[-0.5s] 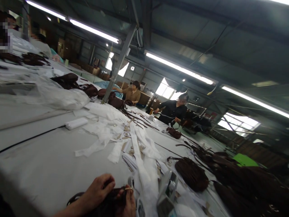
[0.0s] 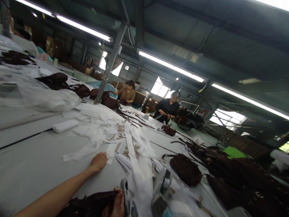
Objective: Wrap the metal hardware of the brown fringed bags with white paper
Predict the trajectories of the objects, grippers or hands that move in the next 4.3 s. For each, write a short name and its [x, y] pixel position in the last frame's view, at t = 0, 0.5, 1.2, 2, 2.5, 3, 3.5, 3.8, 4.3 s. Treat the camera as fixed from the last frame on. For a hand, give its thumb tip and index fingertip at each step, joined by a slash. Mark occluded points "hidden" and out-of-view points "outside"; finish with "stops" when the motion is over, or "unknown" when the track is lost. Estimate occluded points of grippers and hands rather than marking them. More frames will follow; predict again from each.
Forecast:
brown fringed bag with strap: [93, 206] [88, 206] outside outside outside outside outside stops
white paper sleeve: [110, 154] [101, 159] [114, 178] [110, 174] [104, 175] [96, 183] [94, 177] [92, 180] [93, 181]
left hand: [110, 155]/[108, 155] [98, 157]/[98, 158] [113, 178]/[112, 171] [114, 176]/[109, 182] [104, 178]/[103, 184] [97, 186]/[98, 185] [96, 176]/[92, 186] [96, 179]/[92, 189] [95, 176]/[95, 188]
right hand: [120, 192]/[114, 188] [116, 193]/[117, 185] [114, 190]/[109, 193] [109, 194]/[109, 187] [109, 193]/[108, 187] [95, 189]/[87, 194] [88, 206]/[87, 196] [87, 202]/[82, 207] [96, 198]/[90, 212]

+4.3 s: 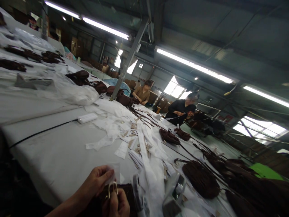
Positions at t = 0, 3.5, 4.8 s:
white paper sleeve: [113, 172] [109, 172] [103, 173]
left hand: [116, 168]/[114, 179] [113, 174]/[107, 188] [107, 169]/[104, 179]
right hand: [115, 188]/[109, 199] [112, 188]/[115, 186] unknown

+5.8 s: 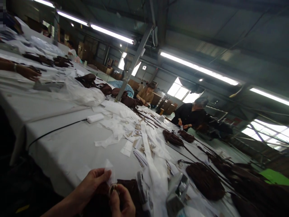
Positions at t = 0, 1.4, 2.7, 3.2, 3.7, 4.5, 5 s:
brown fringed bag with strap: hidden [121, 176] [132, 179] [145, 188] [142, 201] [131, 204] [122, 204]
white paper sleeve: [109, 171] [133, 138] [124, 133] [130, 149] [131, 157] [131, 171] [126, 167]
left hand: [113, 170]/[112, 180] [131, 145]/[128, 149] [125, 137]/[120, 141] [131, 154]/[126, 157] unknown

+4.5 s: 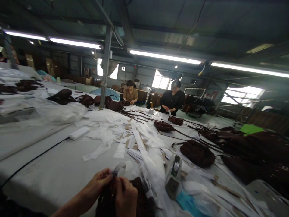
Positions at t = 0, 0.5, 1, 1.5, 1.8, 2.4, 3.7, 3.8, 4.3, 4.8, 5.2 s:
brown fringed bag with strap: [124, 200] [115, 204] [115, 200] [115, 198] [115, 196] [110, 195] [122, 182] [121, 182] [126, 191] [121, 197] [113, 198]
white paper sleeve: [119, 170] [114, 168] [111, 168] [113, 170] [113, 169] [116, 175] [124, 169] [123, 170] [130, 176] [126, 177] [123, 173]
left hand: [115, 173]/[114, 178] [114, 178]/[116, 173] [110, 172]/[111, 175] [105, 168]/[108, 174] [108, 170]/[107, 176] [102, 177]/[107, 183] [99, 181]/[100, 183] [104, 170]/[105, 162] [121, 178]/[119, 189] [123, 178]/[115, 187] [118, 175]/[115, 180]
right hand: [118, 178]/[115, 179] [120, 177]/[116, 176] [117, 175]/[113, 183] [113, 179]/[109, 186] [118, 174]/[115, 187] [114, 170]/[117, 171] [136, 149]/[133, 156] [133, 152]/[130, 159] [140, 162]/[137, 167] [134, 165]/[133, 163] [128, 158]/[131, 173]

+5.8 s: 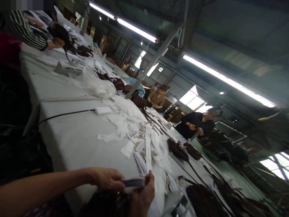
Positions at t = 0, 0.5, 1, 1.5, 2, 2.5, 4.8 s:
brown fringed bag with strap: [109, 204] [107, 201] [107, 201] [107, 201] [108, 201] [108, 202] [125, 162]
white paper sleeve: [132, 183] [126, 172] [124, 175] [125, 177] [124, 178] [124, 181] [130, 161]
left hand: [125, 188]/[120, 192] [126, 166]/[123, 177] [128, 165]/[123, 173] [128, 172]/[129, 179] [125, 174]/[126, 180] [124, 180]/[122, 188] [129, 159]/[126, 163]
right hand: [150, 169]/[149, 176] [137, 171]/[133, 166] [124, 177]/[125, 179] [127, 179]/[127, 179] [125, 182]/[124, 180] [125, 184]/[119, 186] [139, 145]/[141, 148]

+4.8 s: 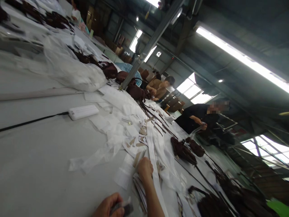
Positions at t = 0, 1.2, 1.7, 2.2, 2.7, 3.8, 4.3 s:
brown fringed bag with strap: [118, 212] outside outside outside outside outside outside
bunch of cardboard strips: [139, 160] [137, 182] [136, 180] [139, 184] [141, 194] [127, 180] [127, 180]
right hand: [140, 159]/[142, 163] [137, 187]/[134, 190] [132, 185]/[131, 188] [135, 187]/[135, 195] [141, 194]/[140, 205] [141, 192]/[143, 182] [149, 184]/[146, 189]

